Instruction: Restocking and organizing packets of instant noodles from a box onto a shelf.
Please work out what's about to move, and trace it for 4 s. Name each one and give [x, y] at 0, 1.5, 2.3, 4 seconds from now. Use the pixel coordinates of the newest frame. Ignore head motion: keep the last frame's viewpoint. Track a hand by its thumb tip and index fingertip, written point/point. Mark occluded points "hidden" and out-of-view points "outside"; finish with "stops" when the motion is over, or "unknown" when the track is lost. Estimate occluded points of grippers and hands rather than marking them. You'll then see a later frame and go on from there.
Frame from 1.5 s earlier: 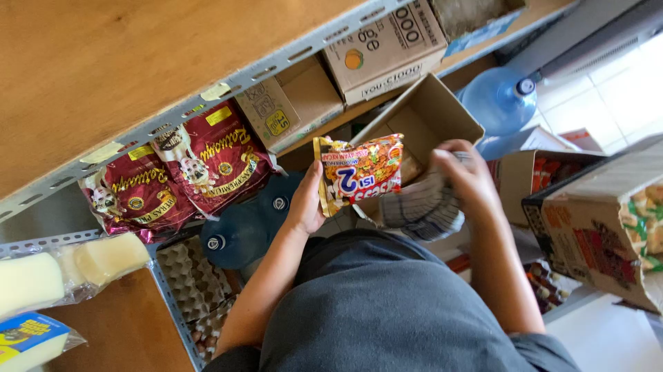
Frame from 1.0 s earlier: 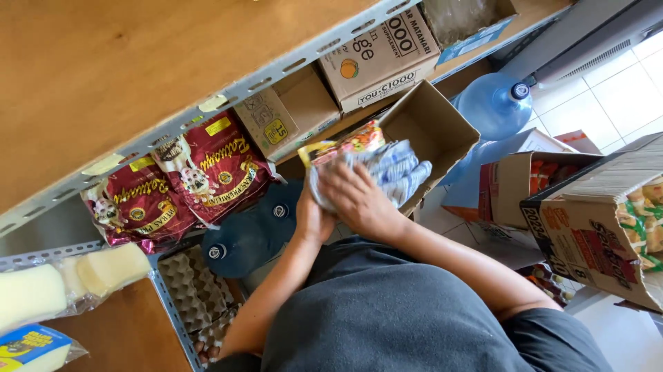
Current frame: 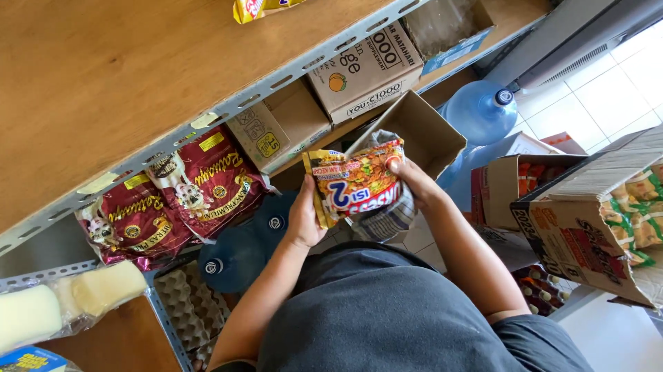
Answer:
yellow and red instant noodle packet: [355, 183] [304, 175] [399, 119] hidden
yellow and red instant noodle packet: [397, 184] [397, 184] hidden [379, 181]
grey checked cloth: [385, 212] [348, 207] [393, 215] [410, 190]
left hand: [306, 176]/[333, 165] [291, 187]/[321, 175] [374, 179]/[356, 111] [307, 226]/[310, 207]
right hand: [393, 164]/[372, 151] [342, 244]/[306, 234] [398, 174]/[433, 117] [383, 168]/[393, 160]

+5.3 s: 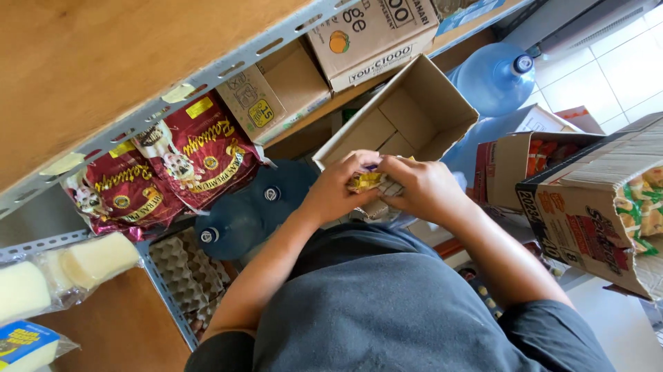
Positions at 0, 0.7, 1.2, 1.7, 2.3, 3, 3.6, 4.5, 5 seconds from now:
yellow and red instant noodle packet: [371, 180] [349, 190] [339, 189] [307, 137] [340, 167] [320, 223] [309, 184] [317, 169] [164, 1]
grey checked cloth: [394, 191] [392, 186] [398, 148] [354, 125] [341, 223] [377, 149] [353, 190] [353, 238] [466, 181]
left hand: [377, 192]/[372, 157] [331, 176]/[344, 179] [314, 175]/[334, 167] [276, 166]/[306, 145] [271, 166]/[294, 146] [312, 210]/[334, 189] [297, 186]/[314, 160] [309, 219]/[254, 151] [154, 15]/outside
right hand: [382, 197]/[382, 169] [388, 157]/[382, 145] [331, 166]/[321, 129] [321, 195]/[303, 169] [379, 170]/[361, 132] [329, 211]/[311, 176] [320, 239]/[312, 233] [351, 206]/[340, 165] [496, 140]/[487, 118]

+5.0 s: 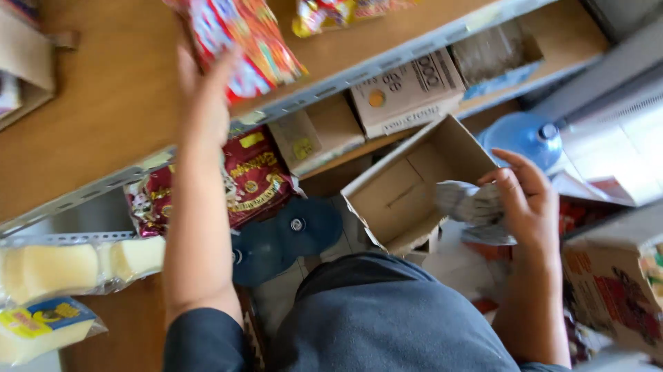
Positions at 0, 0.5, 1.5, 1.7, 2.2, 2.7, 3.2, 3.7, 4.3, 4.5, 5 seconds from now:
grey checked cloth: [474, 207] [463, 228] [494, 261] [455, 250] [383, 246] [307, 248] [299, 225] [292, 281] [373, 200] [348, 220] [337, 223]
open Sukses's cardboard noodle box: [416, 186] [421, 171] [459, 188] [404, 191] [306, 214] [285, 219] [280, 220] [271, 222] [252, 229] [266, 228] [273, 207]
left hand: [233, 52]/[192, 15] [192, 39]/[169, 14] [366, 235]/[348, 193] [349, 251]/[330, 211] [284, 276]/[267, 246] [271, 269]/[256, 249] [267, 277]/[248, 258] [265, 284]/[245, 262] [251, 292]/[224, 269] [258, 288]/[235, 263] [286, 286]/[283, 282]
right hand: [501, 171]/[494, 152] [466, 176]/[489, 186] [503, 231]/[499, 228] [460, 224]/[456, 217] [383, 216]/[388, 213] [299, 239]/[301, 234] [309, 223]/[315, 202] [301, 286]/[287, 270] [370, 193]/[368, 192] [342, 218]/[341, 206] [333, 220]/[330, 213]

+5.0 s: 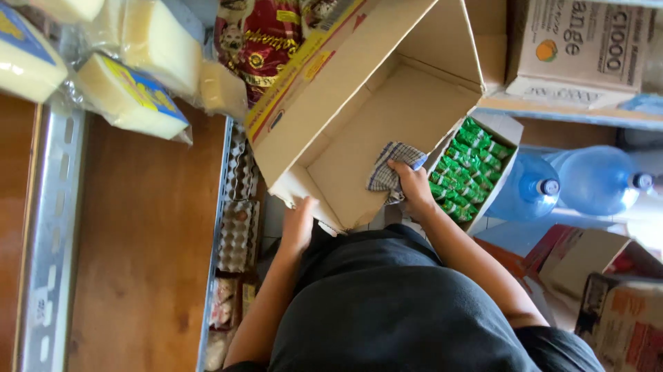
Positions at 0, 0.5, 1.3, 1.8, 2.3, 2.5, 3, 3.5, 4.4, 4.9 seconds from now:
grey checked cloth: [394, 168] [330, 162] [402, 195] hidden hidden hidden [495, 229] [488, 216] [475, 192] [410, 216]
open Sukses's cardboard noodle box: [365, 114] [376, 120] [366, 137] [388, 143] [393, 145] [393, 148] [390, 148] [387, 159] [375, 164] [343, 121]
left hand: [311, 202]/[308, 198] [288, 200]/[249, 170] [282, 213]/[257, 171] [295, 204]/[280, 160] [294, 204]/[286, 161] [295, 204]/[292, 165] [300, 205]/[297, 161] [291, 208]/[285, 170] [284, 160]/[274, 105] [357, 213]/[305, 177]
right hand: [394, 163]/[391, 156] [333, 162]/[328, 135] [425, 220]/[406, 208] [362, 147]/[359, 127] [303, 196]/[294, 168] [331, 188]/[322, 165] [502, 233]/[496, 220] [360, 175]/[350, 162] [463, 167]/[465, 163] [411, 191]/[408, 187]

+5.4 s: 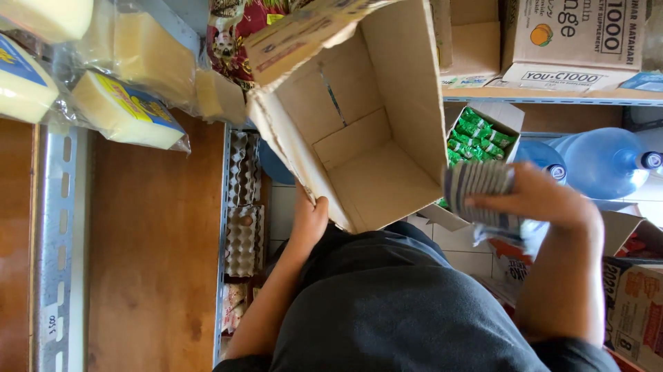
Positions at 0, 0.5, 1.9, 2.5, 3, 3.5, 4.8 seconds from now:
grey checked cloth: [489, 202] [318, 125] [377, 209] [390, 200] [401, 192] [371, 160] [330, 165]
open Sukses's cardboard noodle box: [350, 114] [381, 114] [344, 121] [374, 128] [372, 104] [374, 136] [423, 147]
left hand: [322, 198]/[301, 168] [329, 206]/[319, 180] [312, 202]/[291, 173] [309, 178]/[303, 137] [326, 199]/[283, 181] [293, 195]/[265, 171] [302, 185]/[289, 159]
right hand: [464, 206]/[465, 192] [317, 145]/[316, 119] [381, 223]/[367, 219] [412, 141]/[423, 129] [402, 149]/[397, 149] [370, 164]/[364, 139] [339, 173]/[325, 159]

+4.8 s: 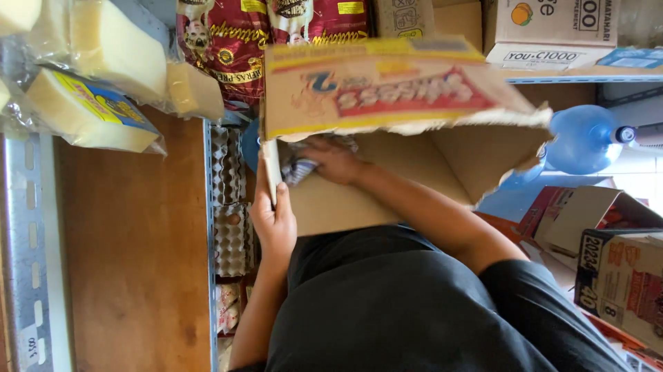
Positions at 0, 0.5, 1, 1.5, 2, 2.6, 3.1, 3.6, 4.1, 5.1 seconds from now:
grey checked cloth: [309, 160] [368, 172] [477, 192] [450, 131] [434, 144] [410, 133] [421, 162] [447, 168] [384, 184] [470, 140]
open Sukses's cardboard noodle box: [399, 134] [375, 158] [367, 154] [366, 137] [368, 159] [351, 176] [380, 134] [381, 137] [345, 136] [344, 135]
left hand: [279, 182]/[262, 156] [269, 195]/[261, 165] [269, 193]/[260, 159] [320, 194]/[334, 183] [294, 206]/[302, 185] [282, 217]/[291, 198] [370, 191]/[394, 179] [307, 186]/[348, 163] [307, 181]/[336, 159] [315, 184]/[327, 167]
right hand: [319, 168]/[303, 154] [378, 178]/[366, 168] [501, 198]/[477, 186] [454, 160]/[456, 132] [412, 165]/[419, 143] [412, 148]/[413, 134] [423, 204]/[434, 144] [444, 182]/[450, 164] [394, 176]/[396, 125] [486, 123]/[480, 103]

